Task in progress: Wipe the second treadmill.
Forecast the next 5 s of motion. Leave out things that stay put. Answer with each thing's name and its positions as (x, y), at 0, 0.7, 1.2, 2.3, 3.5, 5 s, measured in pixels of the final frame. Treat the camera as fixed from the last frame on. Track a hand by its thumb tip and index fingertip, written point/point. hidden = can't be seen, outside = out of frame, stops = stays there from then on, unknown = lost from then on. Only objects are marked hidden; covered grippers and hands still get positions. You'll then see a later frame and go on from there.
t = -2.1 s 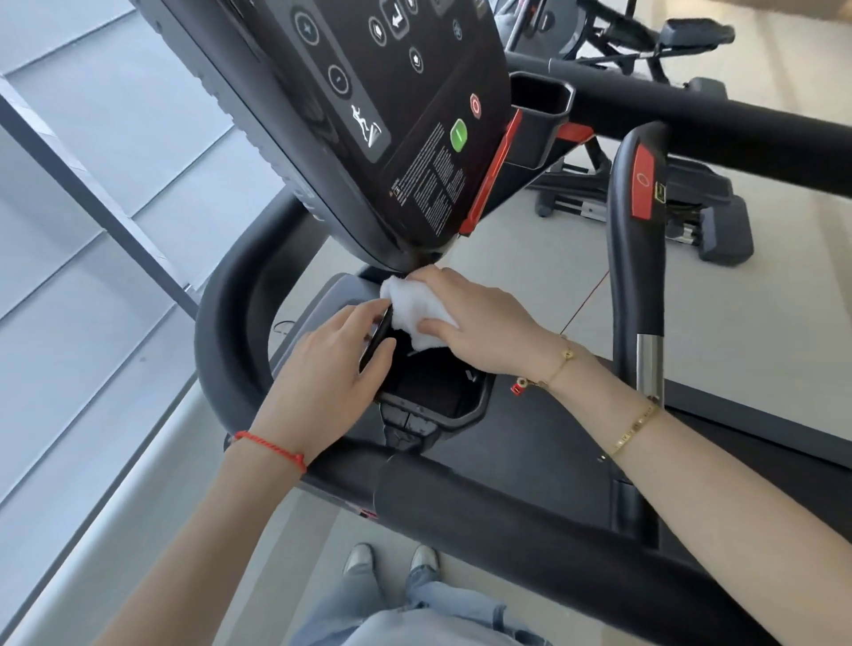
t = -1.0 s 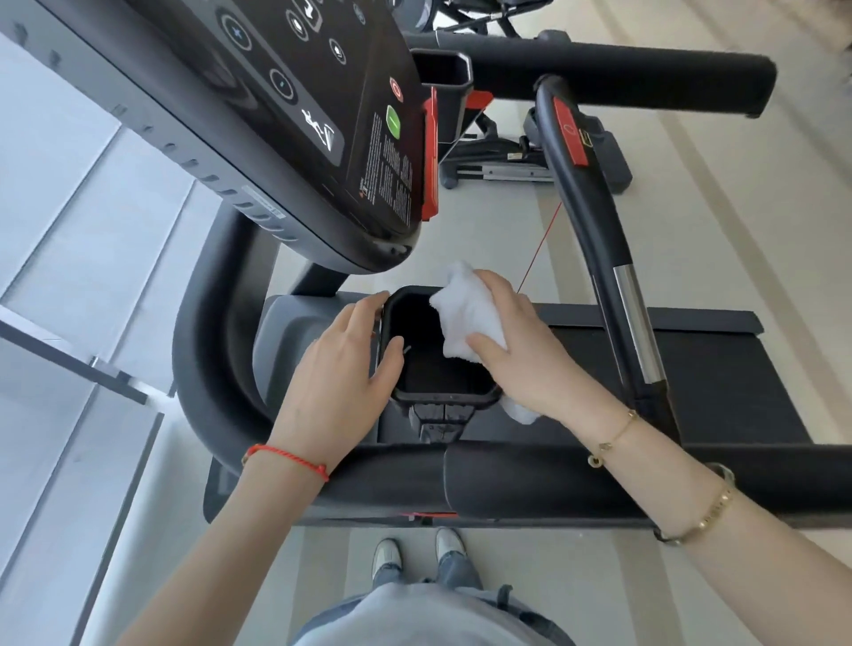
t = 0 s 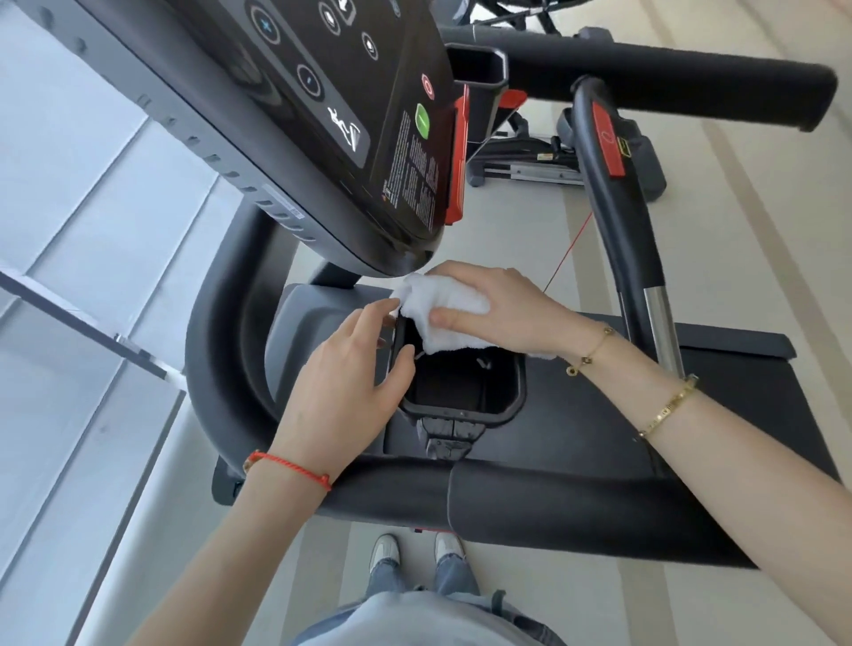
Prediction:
white cleaning cloth: (445, 312) (464, 315) (496, 335) (453, 316) (515, 365) (442, 406)
left hand: (410, 348)/(398, 300) (411, 347)/(403, 305) (411, 349)/(401, 306) (413, 346)/(405, 302) (406, 355)/(397, 306) (363, 378)/(382, 345)
right hand: (426, 313)/(421, 289) (451, 305)/(453, 299) (479, 319)/(506, 298) (442, 321)/(438, 294) (535, 364)/(509, 311) (409, 423)/(456, 422)

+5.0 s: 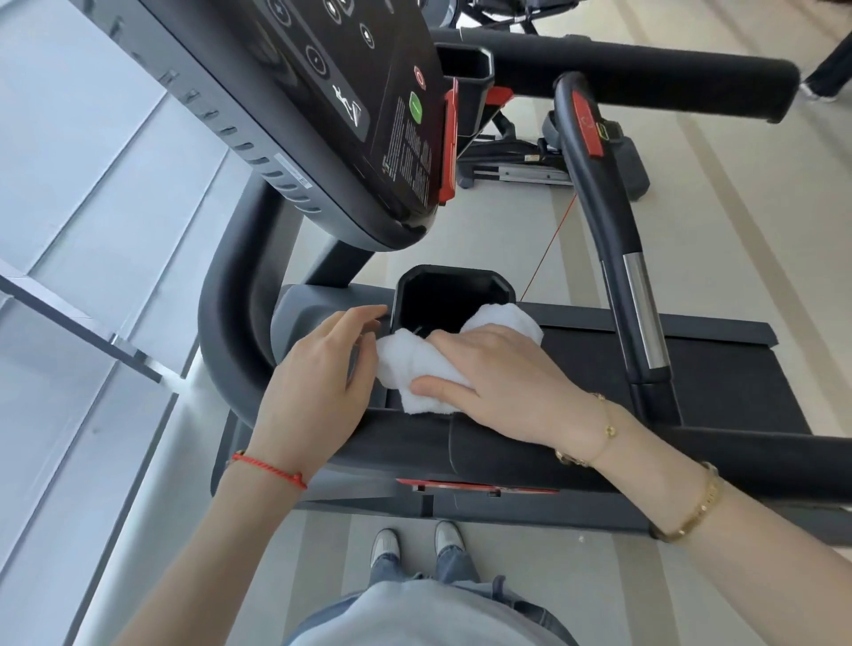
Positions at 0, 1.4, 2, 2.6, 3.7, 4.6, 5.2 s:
white cleaning cloth: (439, 360) (468, 302) (444, 297) (471, 298) (440, 301) (486, 330) (473, 304)
left hand: (366, 337)/(382, 308) (404, 319)/(395, 279) (404, 319)/(395, 281) (403, 317)/(394, 276) stops
right hand: (409, 375)/(453, 374) (464, 300)/(474, 260) (439, 299)/(437, 258) (482, 306)/(468, 271) (428, 292)/(425, 259) (479, 332)/(499, 310) (467, 287)/(474, 266)

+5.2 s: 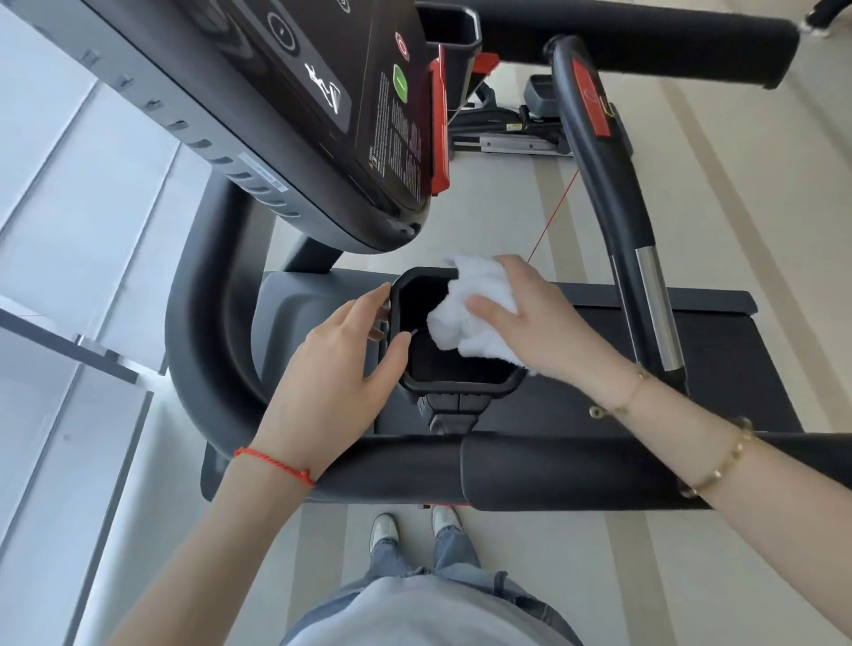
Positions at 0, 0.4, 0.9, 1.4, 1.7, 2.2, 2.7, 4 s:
white cleaning cloth: (477, 310) (428, 309) (430, 307) (475, 312) (488, 340) (422, 310) (415, 325) (487, 320)
left hand: (406, 334)/(391, 280) (406, 335)/(395, 291) (406, 336)/(395, 289) (406, 336)/(395, 283) (404, 334)/(392, 282) (399, 350)/(388, 312) (395, 356)/(385, 360) (414, 312)/(406, 260)
right hand: (470, 293)/(476, 267) (416, 299)/(401, 261) (420, 295)/(410, 261) (473, 290)/(488, 276) (490, 337)/(506, 323) (415, 305)/(391, 267) (439, 314)/(382, 310) (479, 304)/(488, 277)

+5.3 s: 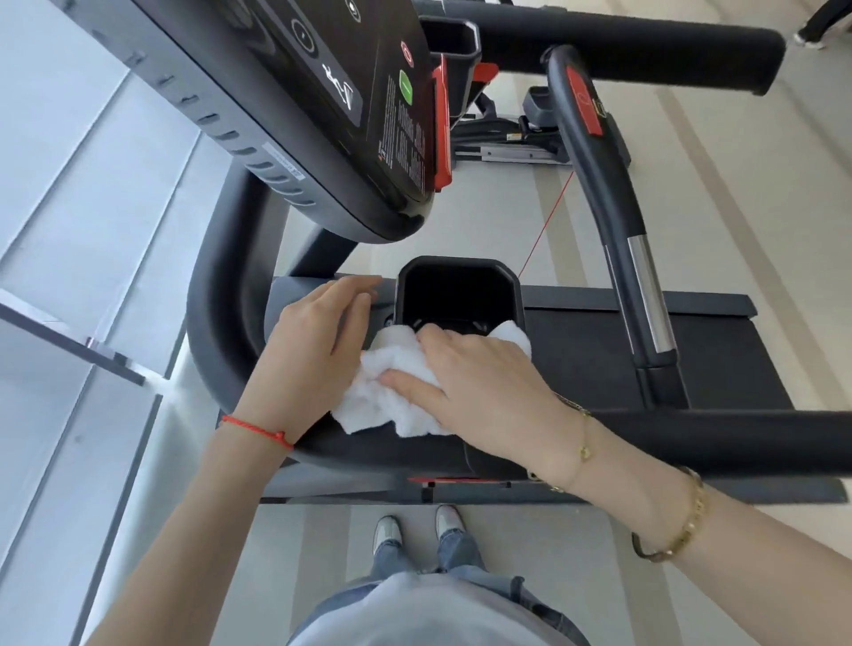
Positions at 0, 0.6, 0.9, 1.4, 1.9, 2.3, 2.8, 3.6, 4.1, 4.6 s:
white cleaning cloth: (406, 380) (398, 354) (380, 317) (421, 369) (412, 374) (447, 367) (492, 398) (579, 448) (765, 452) outside
left hand: (358, 299)/(380, 282) (339, 298)/(353, 277) (345, 307)/(355, 276) (394, 307)/(403, 280) (380, 308)/(394, 278) (387, 311)/(398, 282) (412, 355)/(424, 313) (490, 435)/(506, 411) (660, 427)/(661, 411) outside/(851, 415)
right hand: (380, 371)/(429, 364) (380, 359)/(414, 367) (366, 291)/(368, 300) (421, 389)/(443, 365) (401, 376)/(433, 367) (454, 376)/(471, 363) (491, 423)/(504, 357) (587, 442)/(589, 414) (785, 451)/(762, 413) outside

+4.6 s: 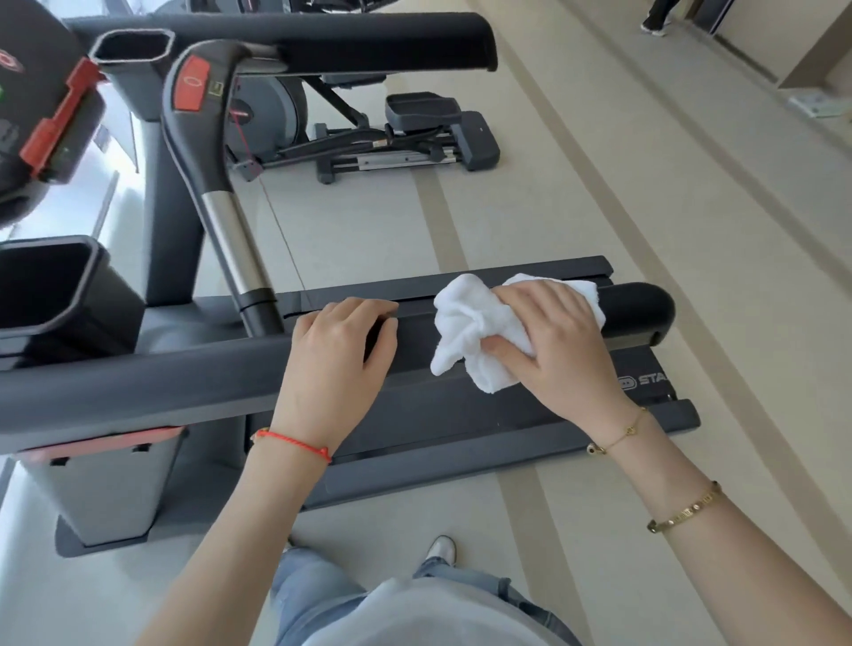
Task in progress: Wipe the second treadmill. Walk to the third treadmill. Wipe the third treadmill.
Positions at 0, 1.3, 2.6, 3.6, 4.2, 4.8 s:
white cleaning cloth: (490, 329) (824, 483) outside hidden hidden hidden
left hand: (385, 323)/(392, 312) (731, 385)/(746, 380) outside unknown
right hand: (486, 321)/(493, 301) (838, 488)/outside outside unknown

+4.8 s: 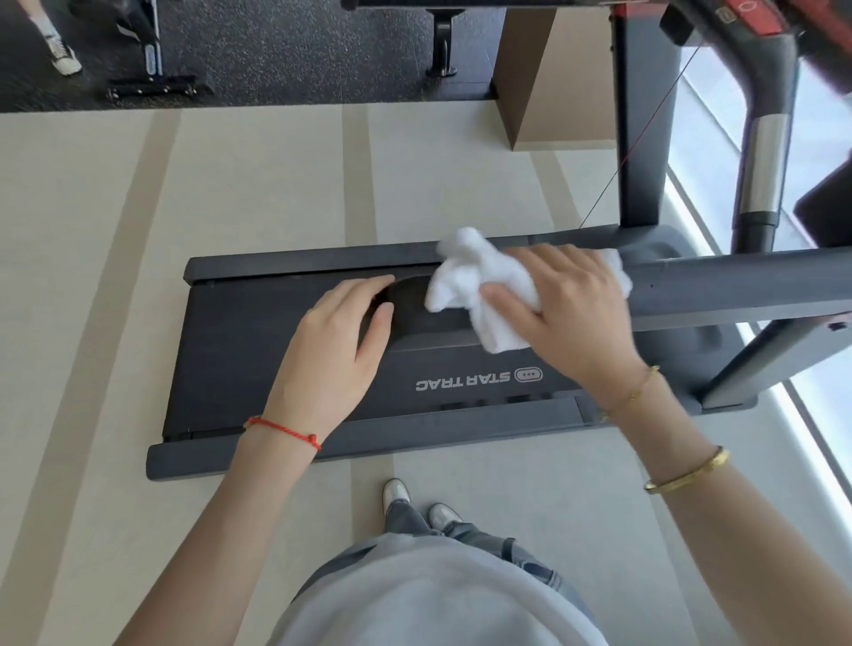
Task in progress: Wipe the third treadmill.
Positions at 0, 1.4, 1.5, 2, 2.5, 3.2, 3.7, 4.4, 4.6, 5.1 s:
white cleaning cloth: (495, 288) (470, 298) (514, 288) (507, 270) (456, 288) (705, 267) (734, 269) (576, 279) (609, 276) (471, 286)
left hand: (383, 305)/(390, 279) (383, 308)/(393, 285) (383, 303)/(392, 278) (383, 305)/(390, 276) (391, 298)/(397, 295) (600, 263)/(600, 268) (618, 255)/(616, 266) (500, 269)/(498, 274) (465, 268)/(470, 272) (391, 286)/(405, 300)
right hand: (491, 276)/(513, 274) (465, 298)/(489, 269) (508, 280)/(532, 275) (507, 253)/(543, 286) (465, 276)/(490, 278) (725, 245)/(731, 269) (750, 257)/(747, 256) (590, 267)/(603, 274) (627, 266)/(637, 274) (482, 277)/(509, 278)

